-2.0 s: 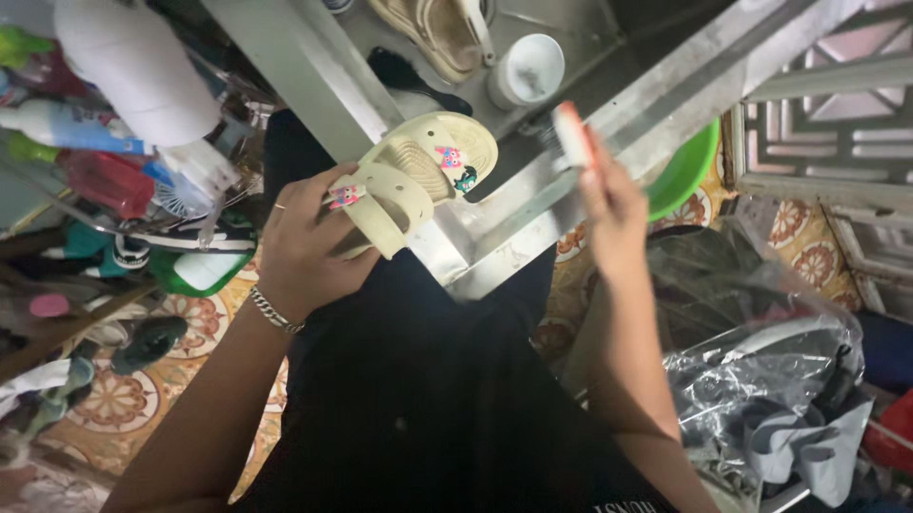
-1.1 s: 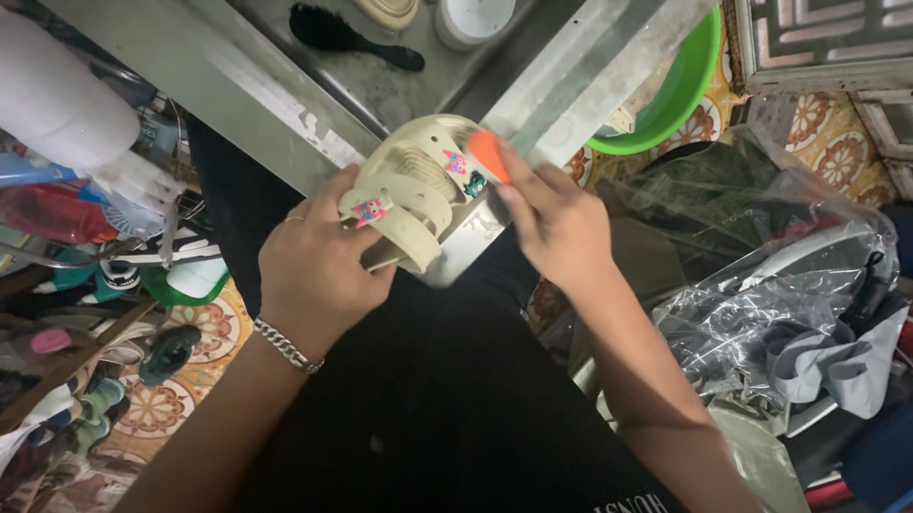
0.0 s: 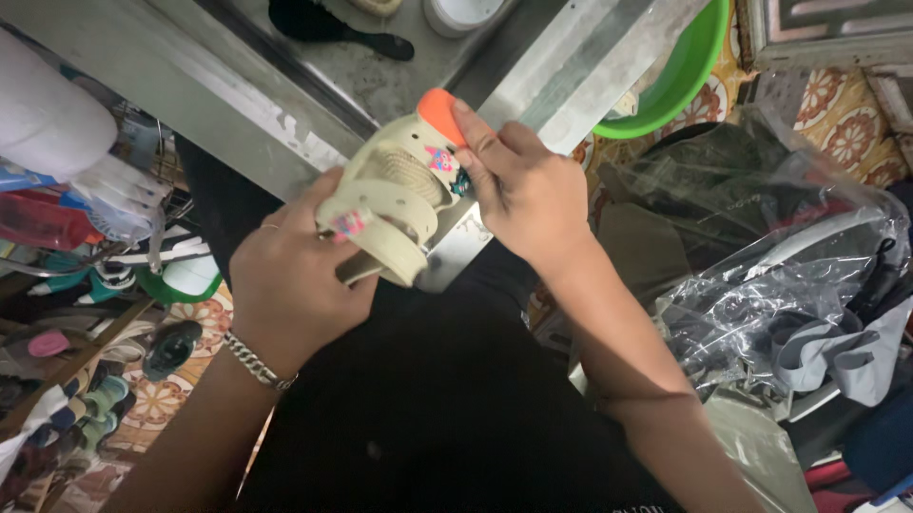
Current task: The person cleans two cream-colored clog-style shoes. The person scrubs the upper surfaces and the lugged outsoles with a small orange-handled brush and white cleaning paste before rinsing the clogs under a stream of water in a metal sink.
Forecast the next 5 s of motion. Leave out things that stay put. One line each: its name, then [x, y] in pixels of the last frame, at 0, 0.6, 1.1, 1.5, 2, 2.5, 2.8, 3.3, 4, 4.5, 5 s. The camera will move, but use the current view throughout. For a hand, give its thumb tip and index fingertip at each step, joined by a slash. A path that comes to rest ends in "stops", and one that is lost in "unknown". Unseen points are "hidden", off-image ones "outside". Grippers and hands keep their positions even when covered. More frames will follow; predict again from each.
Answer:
cream clog with colorful charms: [392, 197] [402, 197] [405, 198] [403, 198] [399, 198] [396, 199] [395, 200] [400, 196] [404, 198] [410, 193] [376, 217]
orange-handled scrub brush: [445, 120] [490, 171] [478, 149] [479, 157] [459, 125] [467, 126] [466, 119] [457, 110] [495, 180] [535, 179] [454, 203]
left hand: [372, 265]/[369, 231] [374, 258]/[364, 234] [375, 255]/[365, 229] [371, 259]/[363, 236] [368, 262]/[369, 233] [365, 267]/[365, 234] [366, 268]/[368, 236] [370, 265]/[366, 239] [368, 268]/[369, 241] [385, 264]/[378, 231] [445, 311]/[421, 252]
right hand: [466, 158]/[461, 111] [502, 194]/[496, 150] [495, 182]/[488, 133] [497, 188]/[490, 140] [479, 169]/[476, 119] [486, 165]/[485, 116] [488, 161]/[484, 113] [478, 151]/[477, 102] [505, 206]/[502, 158] [544, 207]/[552, 167] [466, 240]/[474, 190]

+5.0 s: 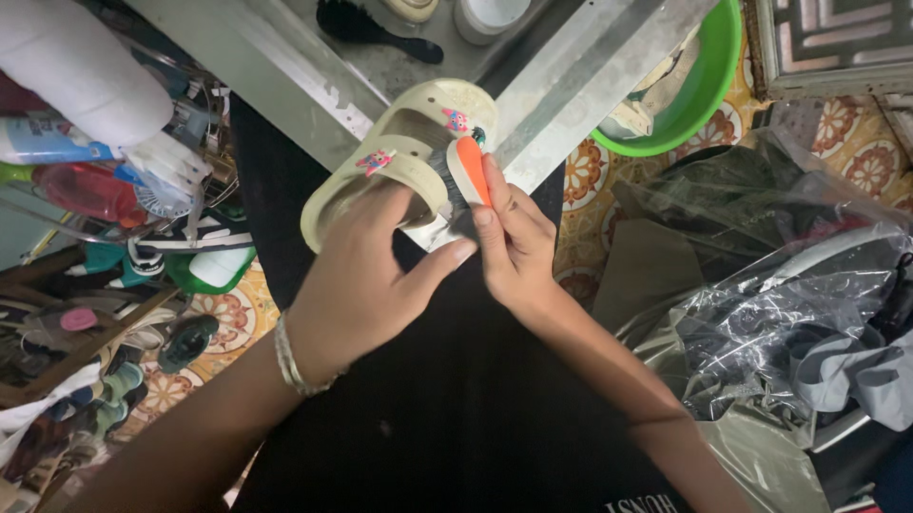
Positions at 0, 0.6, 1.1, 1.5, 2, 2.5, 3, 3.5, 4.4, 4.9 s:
cream clog with colorful charms: [399, 161] [410, 164] [423, 172] [428, 175] [422, 164] [408, 173] [338, 181] [322, 189] [348, 171] [385, 170]
orange-handled scrub brush: [469, 172] [436, 207] [449, 212] [477, 186] [549, 147] [557, 24] outside [492, 12] [487, 170] [460, 198]
left hand: [458, 253]/[438, 198] [424, 209]/[424, 139] [436, 218]/[451, 158] [449, 222]/[457, 181] [434, 249]/[407, 226] [435, 237]/[436, 209] [349, 209]/[328, 195] [340, 239]/[217, 144] [371, 188]/[301, 122] [384, 185]/[337, 132]
right hand: [480, 208]/[488, 160] [458, 239]/[458, 198] [475, 239]/[472, 197] [489, 209]/[495, 169] [540, 178]/[559, 139] [552, 55]/outside [502, 12]/outside [509, 56]/outside [494, 191]/[511, 139] [478, 213]/[485, 173]

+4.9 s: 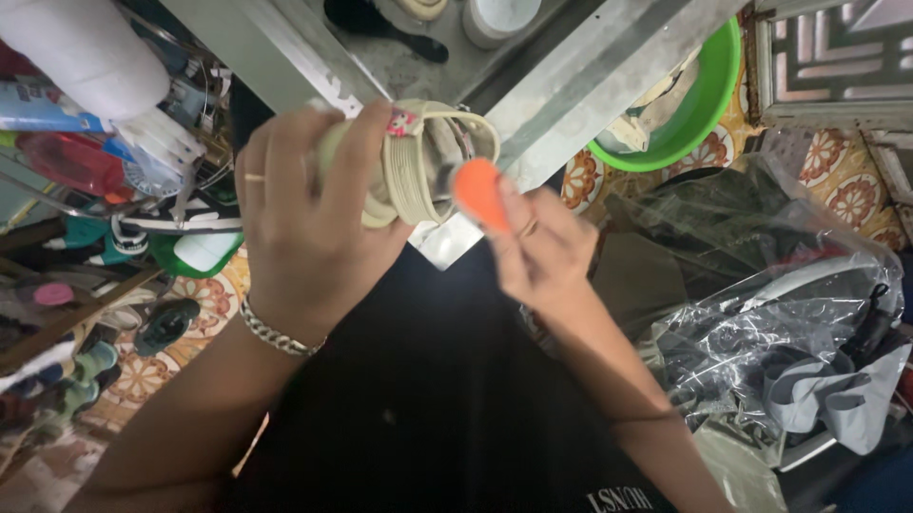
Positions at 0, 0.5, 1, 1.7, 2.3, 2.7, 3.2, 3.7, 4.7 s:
cream clog with colorful charms: [414, 161] [416, 173] [418, 172] [408, 181] [409, 181] [421, 178] [396, 176] [400, 148] [407, 161]
orange-handled scrub brush: [479, 195] [463, 224] [481, 211] [513, 188] [515, 194] [460, 250] [563, 155] [475, 155] [482, 157]
left hand: [409, 176]/[373, 118] [409, 178]/[385, 124] [399, 197]/[391, 143] [409, 208]/[388, 153] [396, 207]/[392, 161] [398, 206]/[397, 163] [395, 197]/[346, 145] [365, 195]/[335, 128] [430, 206]/[431, 172]
right hand: [495, 212]/[508, 173] [487, 233]/[492, 202] [488, 235]/[504, 195] [505, 226]/[511, 189] [501, 219]/[516, 186] [477, 248]/[485, 218] [561, 175]/[565, 144] [466, 182]/[486, 135] [482, 183]/[482, 139]

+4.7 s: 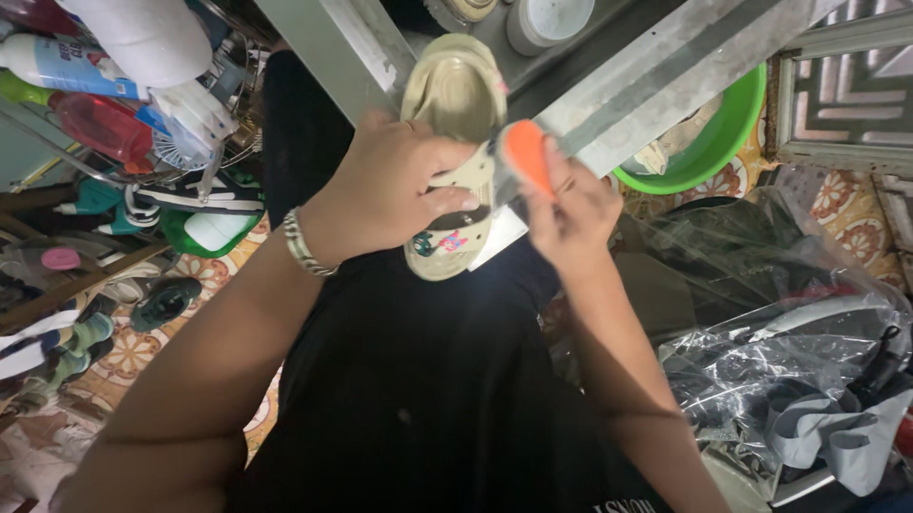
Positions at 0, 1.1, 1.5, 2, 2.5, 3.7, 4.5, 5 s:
cream clog with colorful charms: [452, 157] [477, 136] [488, 166] [493, 169] [487, 177] [453, 156] [475, 208] [481, 208]
orange-handled scrub brush: [526, 160] [493, 202] [551, 156] [558, 165] [566, 140] [527, 104] [460, 154] [511, 133]
left hand: [469, 203]/[474, 170] [474, 197]/[506, 168] [483, 202]/[507, 182] [492, 150]/[488, 141] [450, 133]/[436, 134] [433, 129]/[424, 103] [435, 110]/[455, 109] [444, 113]/[450, 135]
right hand: [521, 186]/[530, 141] [527, 203]/[535, 170] [544, 183]/[555, 146] [521, 203]/[574, 135] [530, 181]/[575, 107] [496, 153]/[536, 74] [478, 171]/[473, 109] [497, 162]/[494, 114]

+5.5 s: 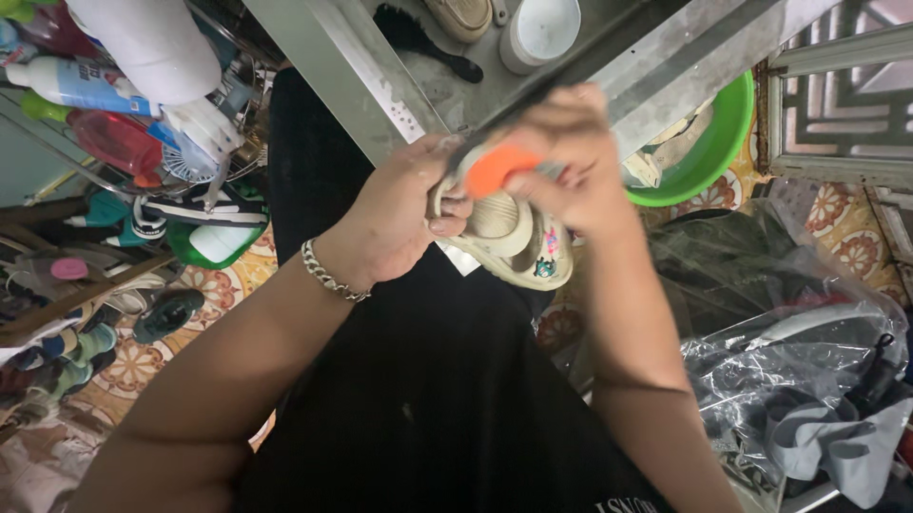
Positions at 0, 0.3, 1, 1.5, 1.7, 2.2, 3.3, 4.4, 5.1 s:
cream clog with colorful charms: [495, 224] [495, 223] [509, 244] [498, 235] [508, 250] [503, 240] [445, 137] [444, 83] [410, 9]
orange-handled scrub brush: [498, 168] [524, 157] [485, 209] [526, 175] [477, 222] [462, 228] [523, 146] [626, 24] [582, 58]
left hand: [450, 140]/[468, 152] [462, 139]/[476, 163] [470, 145]/[485, 162] [468, 152]/[478, 173] [462, 158]/[480, 174] [458, 144]/[479, 156] [455, 196]/[441, 180] [388, 65]/[443, 52] outside/[450, 18]
right hand: [498, 189]/[494, 146] [505, 199]/[502, 156] [506, 218]/[499, 177] [507, 209]/[501, 168] [495, 235]/[487, 196] [483, 241]/[475, 205] [476, 176]/[487, 152] [617, 73]/[626, 30] [535, 52]/[548, 45]

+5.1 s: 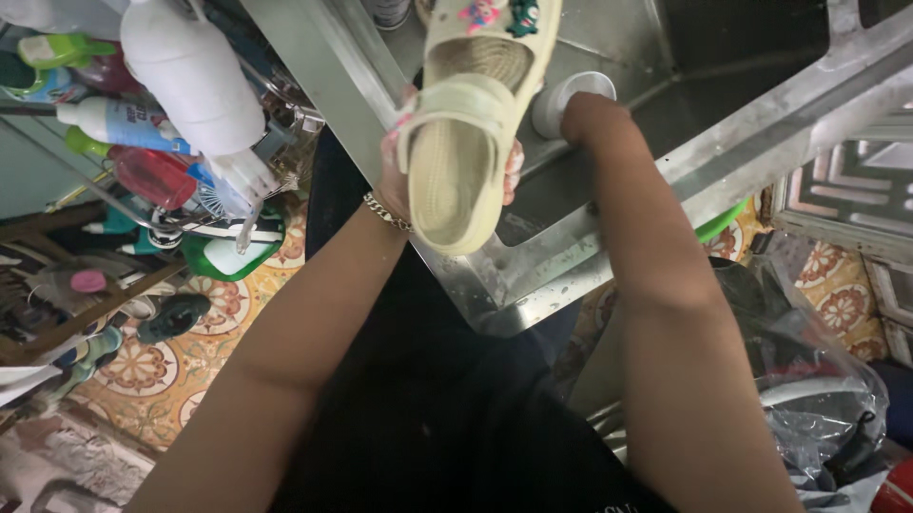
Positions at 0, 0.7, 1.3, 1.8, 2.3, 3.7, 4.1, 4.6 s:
cream clog with colorful charms: [468, 114] [551, 120] [537, 99] [542, 114] [548, 113] [572, 189] [568, 169] [564, 181]
orange-handled scrub brush: [622, 170] [579, 199] [544, 198] [569, 187] [559, 148] [603, 218] [627, 168] [600, 191]
left hand: [392, 88]/[504, 124] [518, 108]/[525, 102] [499, 105]/[523, 75] [494, 104]/[517, 68] [519, 104]/[539, 72] [526, 181]/[567, 147] [542, 167]/[569, 145] [544, 143]/[567, 107]
right hand: [566, 119]/[579, 112] [563, 214]/[608, 177] [526, 241]/[565, 201] [552, 213]/[598, 173] [534, 214]/[579, 174] [615, 258]/[638, 209] [618, 193]/[643, 155] [606, 225]/[627, 180]

